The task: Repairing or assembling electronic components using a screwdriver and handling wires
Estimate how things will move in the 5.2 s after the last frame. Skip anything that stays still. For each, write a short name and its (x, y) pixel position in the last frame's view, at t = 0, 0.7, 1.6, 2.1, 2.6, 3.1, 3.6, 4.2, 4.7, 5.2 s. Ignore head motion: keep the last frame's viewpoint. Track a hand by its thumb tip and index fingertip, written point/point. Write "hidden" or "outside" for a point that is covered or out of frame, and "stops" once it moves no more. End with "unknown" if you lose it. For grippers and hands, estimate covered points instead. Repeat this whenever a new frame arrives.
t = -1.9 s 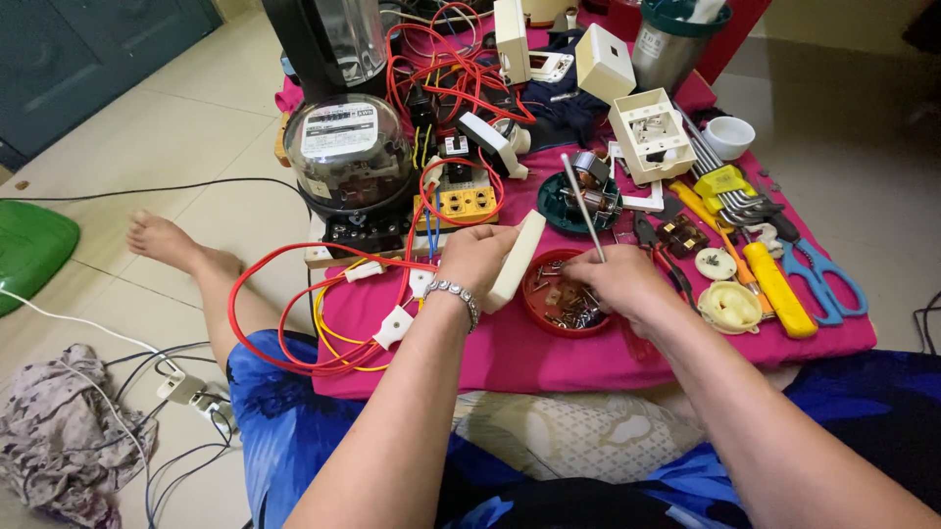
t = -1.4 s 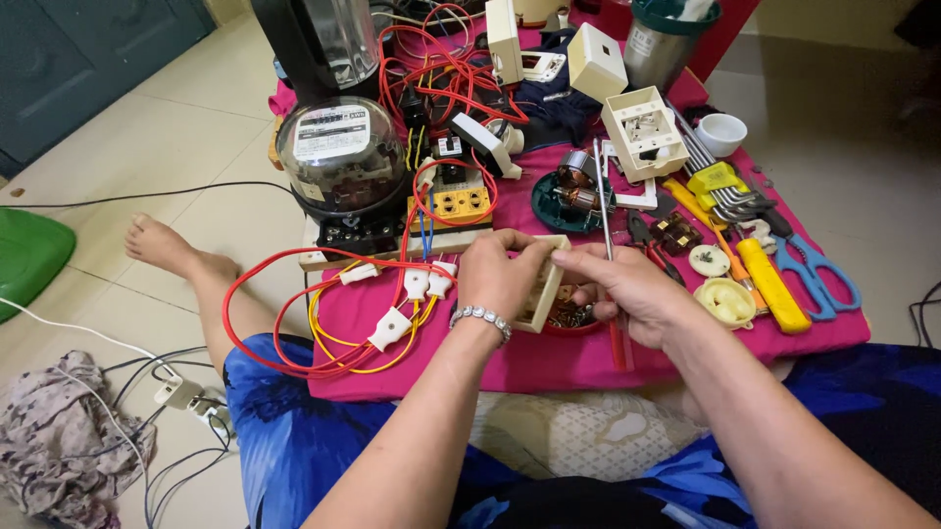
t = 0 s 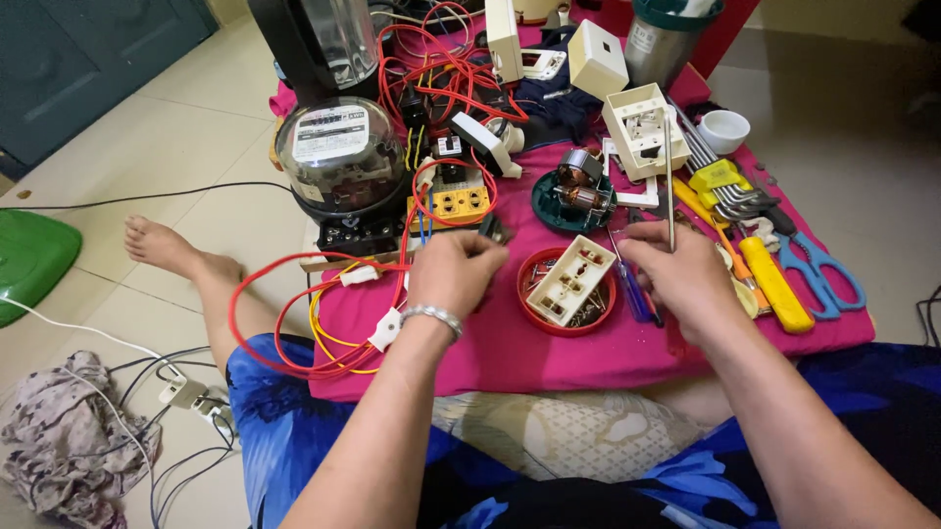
long red-handled screwdriver: (672, 242) (589, 258) (605, 270) (591, 269) (583, 275) (570, 265) (564, 270) stops
black socket base with brass contacts: (493, 232) (548, 248) (561, 249) (546, 254) (539, 257) (527, 260) (519, 262) (522, 258) stops
red wire lead: (279, 264) (327, 260) (386, 323) (392, 337) (391, 337) (388, 320) stops
left hand: (507, 256)/(500, 258) (541, 217)/(535, 218) (533, 225)/(541, 210) (533, 223)/(536, 209) (529, 224)/(532, 214) (510, 229)/(502, 219) stops
right hand: (621, 249)/(631, 236) (528, 275)/(538, 248) (567, 290)/(578, 269) (553, 300)/(556, 267) (537, 301)/(533, 261) (520, 305)/(523, 245) (509, 304)/(514, 252) stops

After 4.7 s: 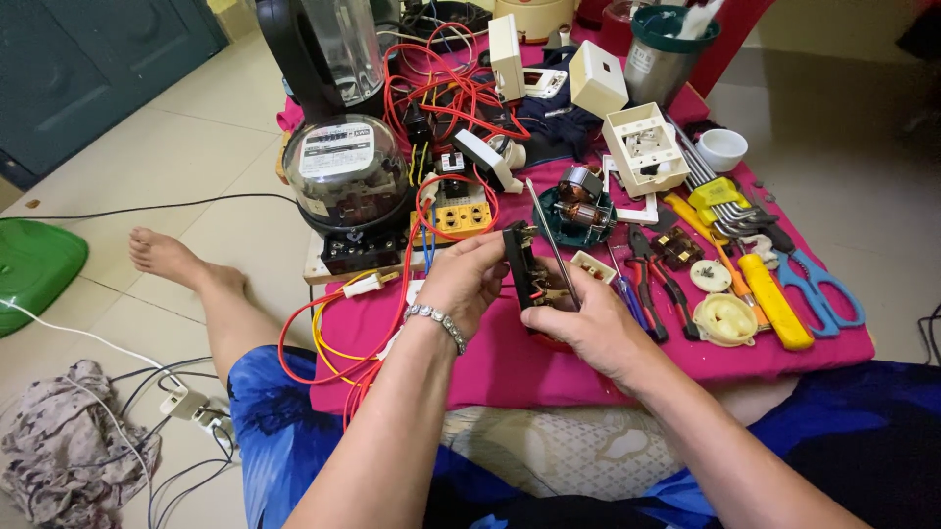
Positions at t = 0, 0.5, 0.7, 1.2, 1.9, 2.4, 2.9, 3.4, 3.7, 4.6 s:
long red-handled screwdriver: (569, 284) (567, 281) (570, 281) (555, 280) (557, 273) (564, 288) (564, 293) (567, 294) (601, 283) (639, 261)
cream rectangular socket cover: (590, 272) (590, 272) (590, 272) (590, 272) (590, 272) (590, 272) (590, 272) (590, 272) (590, 272) (573, 297)
black socket base with brass contacts: (526, 273) (524, 270) (528, 271) (520, 271) (521, 267) (494, 269) (497, 267) (500, 265) (546, 231) (506, 265)
red wire lead: (391, 329) (391, 329) (392, 330) (394, 330) (392, 332) (390, 334) (390, 334) (389, 332) (390, 333) (414, 352)
left hand: (514, 244)/(510, 232) (511, 242)/(510, 235) (490, 216)/(516, 236) (510, 230)/(503, 242) (492, 227)/(496, 239) (461, 226)/(471, 234) (467, 216)/(473, 230) (471, 212)/(479, 230) (490, 228)/(492, 250) (494, 247)/(502, 265)
right hand: (516, 323)/(523, 269) (514, 322)/(525, 269) (511, 316)/(535, 266) (509, 319)/(524, 270) (509, 309)/(538, 265) (515, 310)/(520, 282) (513, 313)/(525, 281) (517, 308)/(528, 281) (558, 272)/(565, 261) (602, 272)/(613, 270)

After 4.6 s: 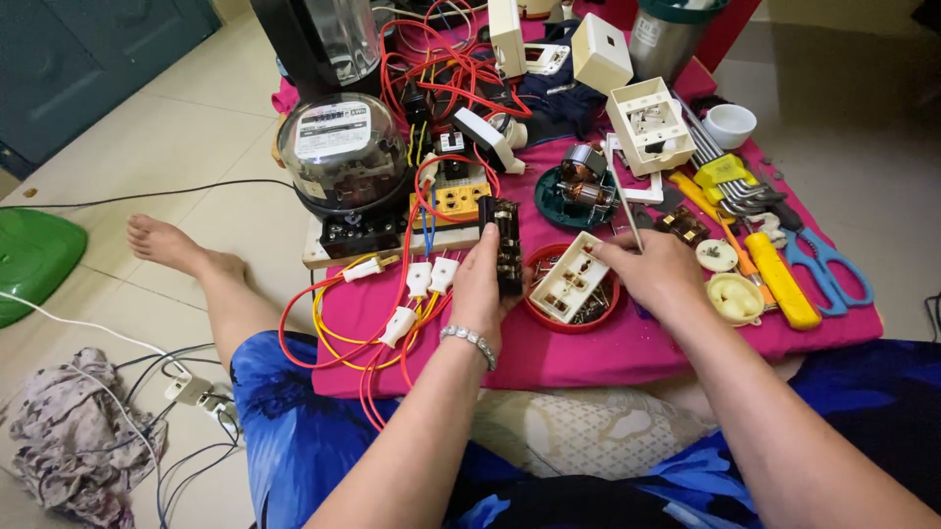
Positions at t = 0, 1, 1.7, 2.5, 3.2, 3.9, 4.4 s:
long red-handled screwdriver: (638, 240) (771, 191) (646, 257) (584, 329) (604, 327) (611, 326) (618, 330)
cream rectangular socket cover: (572, 276) (663, 179) stops
black socket base with brass contacts: (503, 245) (493, 242) (494, 232) (504, 229) (509, 230) (513, 228) (521, 227)
left hand: (490, 227)/(499, 246) (483, 236)/(504, 247) (475, 213)/(493, 224) (484, 224)/(489, 227) (479, 228)/(492, 227) (482, 231)/(498, 226) (508, 238)/(507, 229)
right hand: (601, 251)/(612, 249) (726, 176)/(735, 184) (638, 260)/(634, 229) (599, 369)/(591, 319) (623, 357)/(605, 325) (633, 353)/(609, 323) (645, 343)/(629, 355)

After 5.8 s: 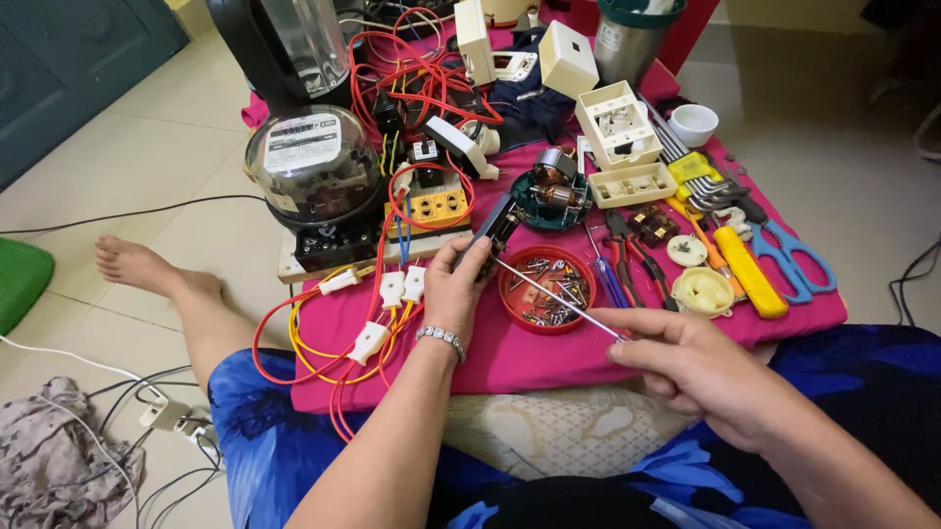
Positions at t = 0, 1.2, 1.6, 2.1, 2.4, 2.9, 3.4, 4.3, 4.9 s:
right hand: (617, 353)/(591, 322) (632, 339)/(616, 320) (632, 335)/(618, 323) (627, 358)/(611, 326) (626, 339)/(609, 322) (630, 349)/(605, 315) (625, 347)/(615, 323) (628, 330)/(614, 318) (611, 326)/(598, 310)

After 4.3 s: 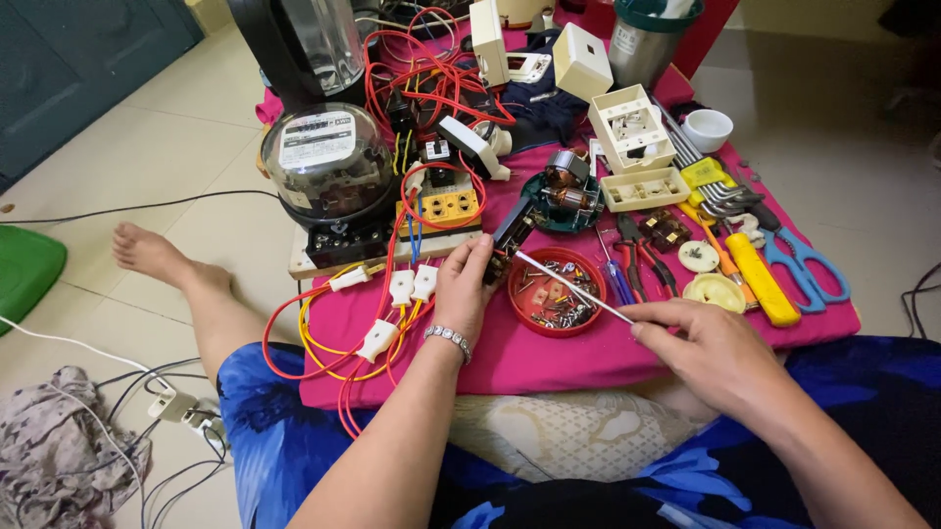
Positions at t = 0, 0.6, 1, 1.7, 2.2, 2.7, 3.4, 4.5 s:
long red-handled screwdriver: (617, 314) (603, 312) (602, 304) (604, 311) (598, 318) (617, 276) (556, 267) (563, 250)
left hand: (483, 242)/(496, 241) (486, 238)/(493, 242) (487, 235)/(494, 239) (488, 235)/(494, 239) (486, 237)/(494, 241) (499, 243)/(499, 240) (503, 250)/(508, 240) (490, 243)/(496, 244)
right hand: (641, 332)/(627, 320) (624, 328)/(610, 312) (622, 325)/(607, 308) (627, 328)/(613, 313) (621, 331)/(603, 317) (579, 282)/(570, 281) (513, 249)/(521, 271) (526, 272)/(527, 271)

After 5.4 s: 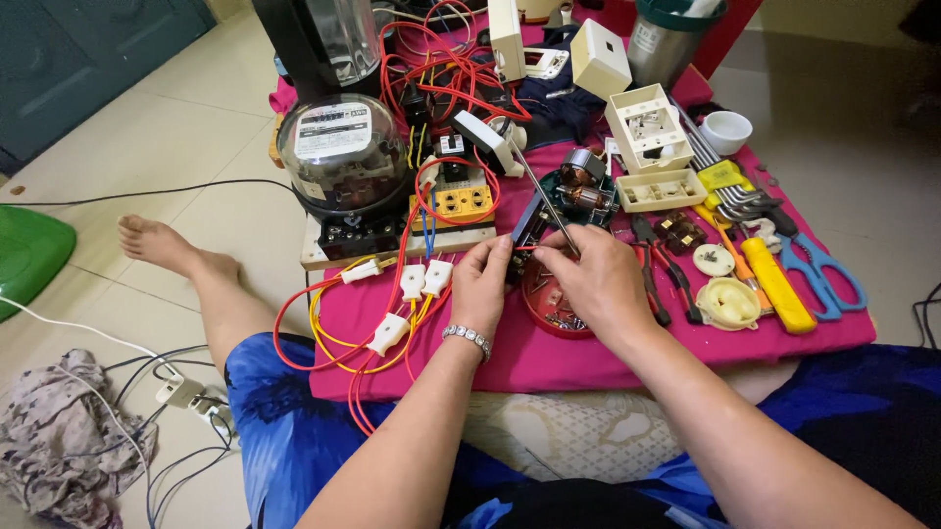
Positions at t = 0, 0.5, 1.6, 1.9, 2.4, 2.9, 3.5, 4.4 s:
long red-handled screwdriver: (572, 245) (579, 271) (570, 273) (570, 272) (576, 275) (583, 271) (574, 256) (592, 274)
right hand: (544, 258)/(543, 251) (547, 256)/(542, 269) (538, 261)/(537, 275) (540, 258)/(537, 275) (542, 258)/(535, 277) (551, 256)/(545, 277) (547, 272)/(554, 260) (557, 255)/(550, 276)

